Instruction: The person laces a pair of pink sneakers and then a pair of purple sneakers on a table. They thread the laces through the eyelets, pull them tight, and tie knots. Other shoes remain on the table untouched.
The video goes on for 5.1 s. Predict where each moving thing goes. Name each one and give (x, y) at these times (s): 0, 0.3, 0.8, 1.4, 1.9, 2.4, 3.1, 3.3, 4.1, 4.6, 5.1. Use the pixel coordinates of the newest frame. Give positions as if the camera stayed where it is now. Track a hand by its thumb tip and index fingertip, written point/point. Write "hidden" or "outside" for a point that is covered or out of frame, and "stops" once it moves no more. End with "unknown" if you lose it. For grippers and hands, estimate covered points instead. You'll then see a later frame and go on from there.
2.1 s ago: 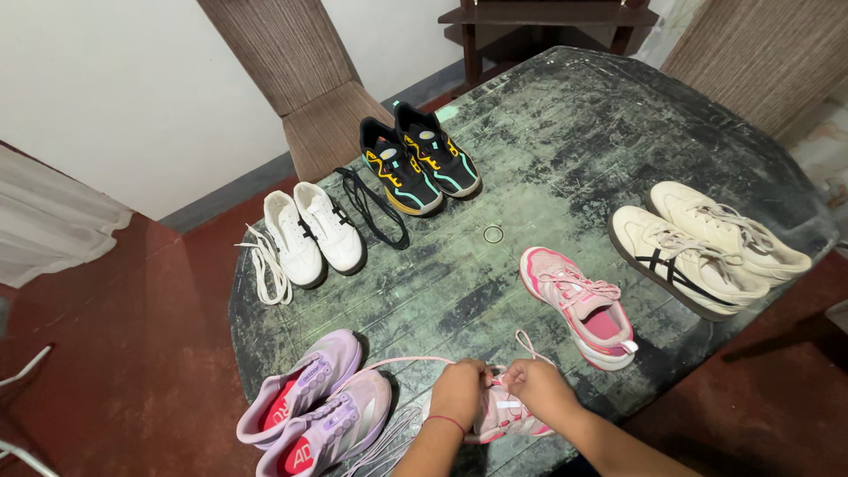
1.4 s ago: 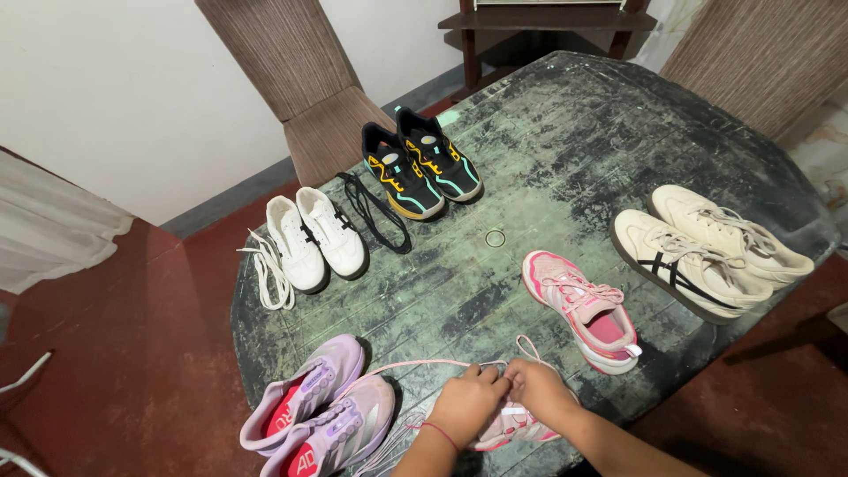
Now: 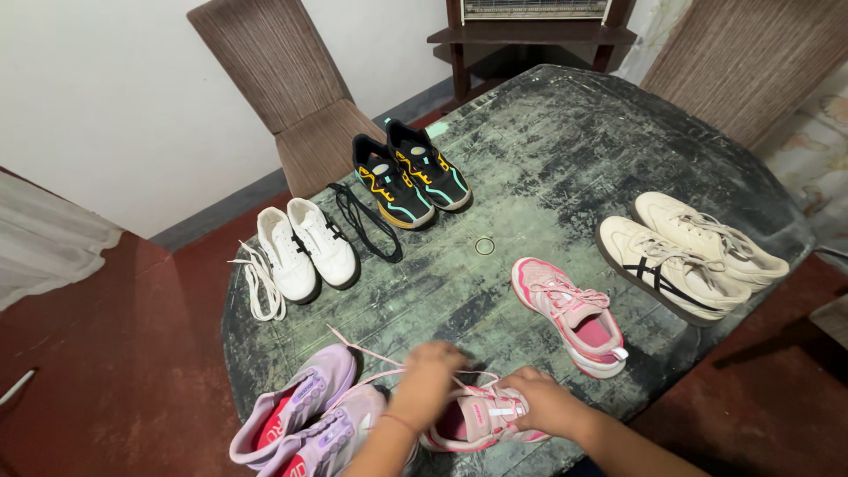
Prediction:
pink sneaker: (490, 415) (505, 416) (491, 417) (493, 435) (493, 435) (493, 435) (505, 409) (502, 414) (497, 399) (495, 395) (481, 394)
pink shoelace: (384, 363) (408, 365) (466, 340) (449, 355) (481, 369) (477, 388) (490, 354) (445, 381) (425, 364) stops
left hand: (455, 391)/(463, 370) (497, 389)/(498, 385) (424, 291)/(439, 300) (426, 300)/(432, 295) (453, 348)/(458, 348) (439, 342)/(441, 334) (492, 393)/(486, 402) (490, 395)/(489, 400) (477, 372)/(481, 379) (473, 370)/(482, 374) (469, 366)/(476, 371)
right hand: (518, 432)/(501, 388) (533, 436)/(512, 387) (538, 430)/(507, 388) (481, 300)/(467, 313) (460, 297)/(451, 324) (466, 321)/(468, 340) (556, 264)/(553, 269) (510, 364)/(507, 361) (497, 389)/(497, 382) (489, 381)/(486, 371) (499, 405)/(491, 392)

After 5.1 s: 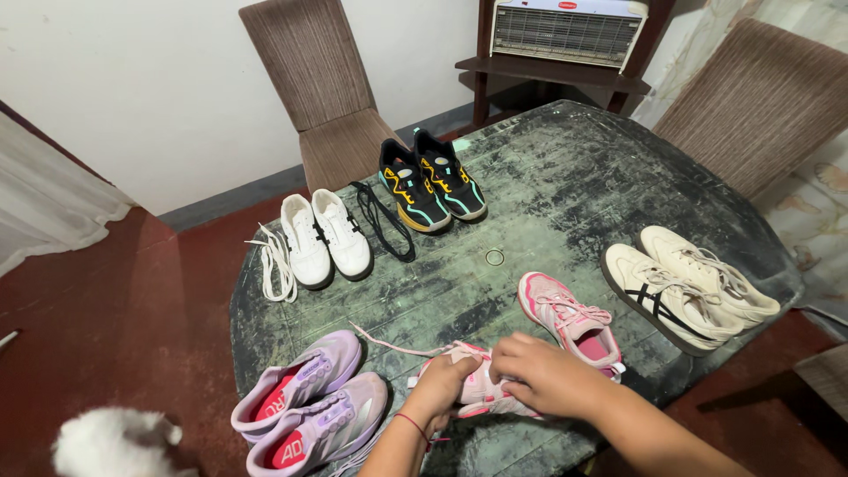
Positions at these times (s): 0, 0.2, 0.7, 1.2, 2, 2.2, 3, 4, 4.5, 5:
pink sneaker: (485, 390) (482, 387) (491, 389) (502, 384) (491, 381) (492, 381) (487, 382) (485, 383) (483, 382) (483, 391)
pink shoelace: (440, 351) (437, 351) (446, 353) (587, 272) (559, 320) (541, 327) (461, 351) (453, 351) stops
left hand: (477, 360)/(483, 367) (475, 361)/(483, 366) (479, 365)/(480, 365) (476, 375)/(478, 383) (495, 413)/(482, 389) (495, 406)/(484, 391) (489, 407)/(480, 401) (489, 412)/(484, 404) (488, 410)/(474, 386) (485, 417)/(471, 393)
right hand: (508, 393)/(502, 379) (502, 391)/(498, 382) (485, 347)/(488, 348) (789, 105)/(754, 142) (652, 213)/(638, 210) (644, 239)/(628, 236) (511, 391)/(514, 390) (510, 399)/(506, 396) (507, 396)/(501, 391) (509, 416)/(496, 413)

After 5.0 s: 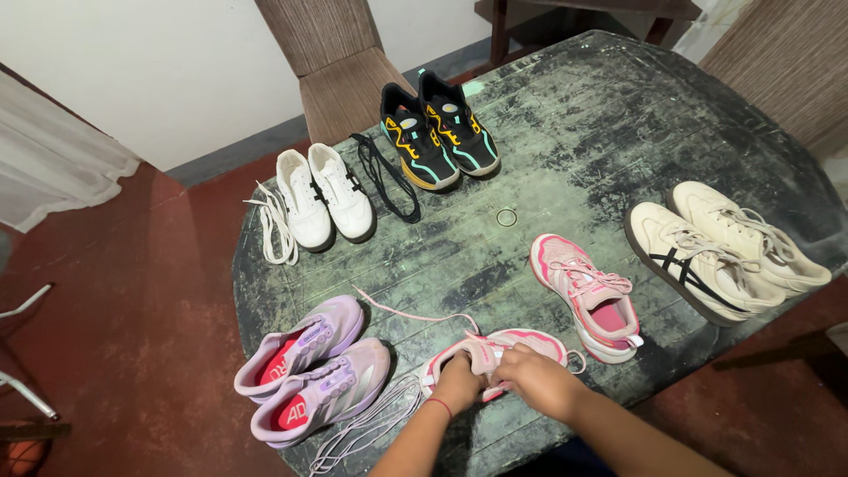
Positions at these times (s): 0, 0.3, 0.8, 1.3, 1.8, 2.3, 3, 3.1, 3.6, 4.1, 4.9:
pink sneaker: (488, 358) (487, 356) (488, 358) (492, 359) (490, 367) (504, 349) (496, 369) (496, 369) (496, 369) (501, 361) (514, 360)
pink shoelace: (457, 315) (459, 316) (456, 318) (457, 320) (453, 328) (498, 403) (477, 324) (450, 319) (457, 285) (556, 247) (554, 374)
left hand: (489, 383)/(476, 359) (488, 386)/(477, 364) (489, 382)/(481, 363) (489, 380)/(485, 362) (513, 392)/(504, 362) (506, 383)/(497, 358) (450, 305)/(459, 317) (401, 287)/(416, 294) (435, 278)/(450, 270) (476, 337)/(469, 324) (487, 346)/(483, 340)
right hand: (512, 387)/(499, 384) (507, 387)/(501, 384) (507, 389)/(503, 380) (507, 382)/(505, 377) (495, 342)/(495, 347) (540, 296)/(534, 287) (491, 317)/(475, 299) (506, 318)/(498, 307) (467, 322)/(466, 325) (562, 248)/(543, 266) (536, 291)/(526, 302)

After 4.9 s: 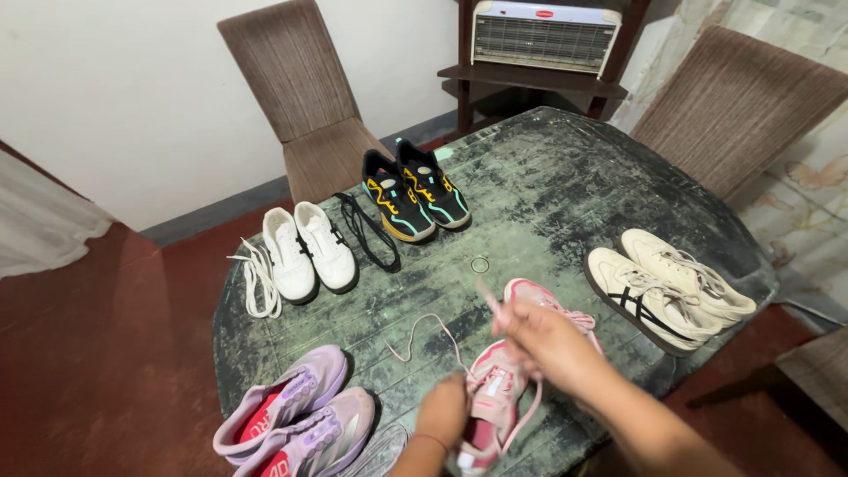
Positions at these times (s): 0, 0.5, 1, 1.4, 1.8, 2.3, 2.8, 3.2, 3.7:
pink sneaker: (492, 400) (511, 391) (519, 380) (519, 378) (514, 375) (494, 372) (497, 393) (485, 366) (497, 410)
pink shoelace: (527, 404) (487, 364) (484, 361) (484, 365) (480, 365) (481, 368) (485, 384) (481, 368) (475, 398)
left hand: (466, 390)/(461, 385) (484, 383)/(480, 386) (479, 378)/(481, 369) (485, 377)/(480, 377) (481, 374)/(475, 374) (482, 379)/(469, 372) (484, 394)/(475, 390) (484, 391)/(475, 382) (470, 405)/(473, 400)
right hand: (504, 327)/(497, 339) (500, 357)/(496, 354) (496, 353)/(500, 347) (501, 370)/(503, 362) (493, 370)/(502, 367) (490, 369)/(494, 371) (496, 386)/(499, 389) (496, 385)/(492, 378) (495, 420)/(498, 398)

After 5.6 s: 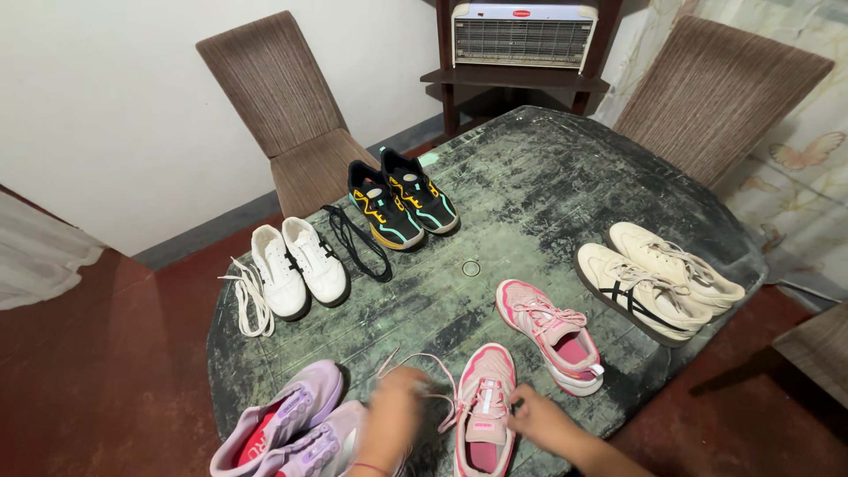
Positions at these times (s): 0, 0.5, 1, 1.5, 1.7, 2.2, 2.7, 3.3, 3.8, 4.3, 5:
pink sneaker: (485, 409) (480, 406) (534, 284) (657, 292) (683, 278) (536, 314) (477, 383) (470, 393) (466, 396) (466, 403) (470, 394)
pink shoelace: (444, 384) (427, 370) (475, 305) (623, 249) (583, 230) (335, 306) (384, 424) (460, 374) (451, 379) (381, 356) (426, 417)
left hand: (410, 394)/(413, 381) (465, 407)/(461, 393) (501, 265)/(494, 269) (587, 249)/(589, 249) (538, 208)/(543, 205) (169, 315)/(167, 323) (253, 456)/(253, 442) (443, 380)/(440, 392) (443, 370)/(439, 379) (309, 318)/(325, 340) (375, 387)/(376, 368)
right hand: (508, 423)/(514, 404) (504, 421)/(505, 396) (570, 293)/(573, 267) (694, 298)/(698, 271) (729, 293)/(730, 260) (574, 317)/(569, 292) (503, 389)/(500, 365) (515, 405)/(506, 381) (485, 395)/(487, 370) (494, 401)/(497, 395) (500, 389)/(499, 387)

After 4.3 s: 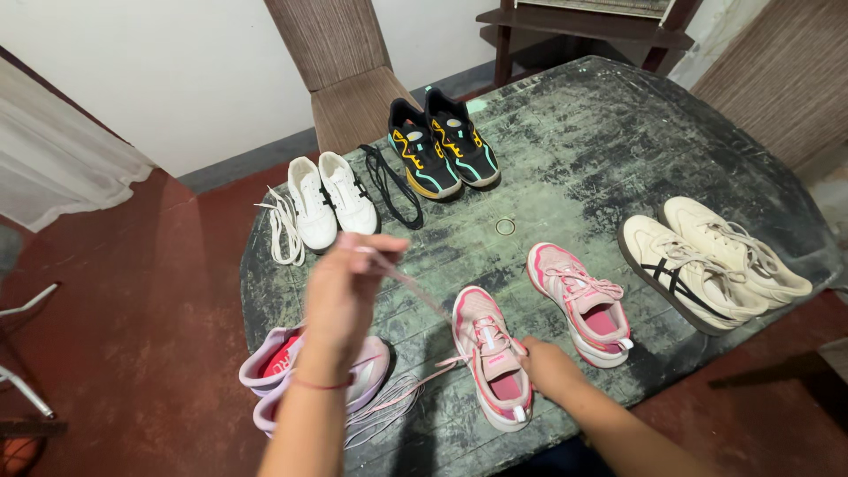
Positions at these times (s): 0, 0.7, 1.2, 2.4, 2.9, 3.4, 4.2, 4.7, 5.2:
pink sneaker: (492, 356) (496, 348) (498, 341) (494, 329) (493, 323) (492, 324) (492, 322) (495, 326) (499, 328)
pink shoelace: (421, 294) (456, 361) (453, 358) (461, 354) (461, 347) (461, 347) (463, 352) stops
left hand: (353, 246)/(367, 269) (409, 324)/(412, 306) (509, 345)/(510, 351) (517, 334)/(517, 337) (512, 334)/(515, 333) (515, 338)/(515, 333) (520, 336)/(514, 324) (513, 339)/(510, 328) (511, 344)/(501, 323)
right hand: (520, 359)/(524, 354) (528, 349)/(526, 347) (531, 353)/(527, 348) (537, 343)/(527, 345) (534, 342)/(526, 346) (531, 349)/(527, 350) (532, 352)/(526, 350) (536, 342)/(527, 346) (530, 341)/(525, 340)

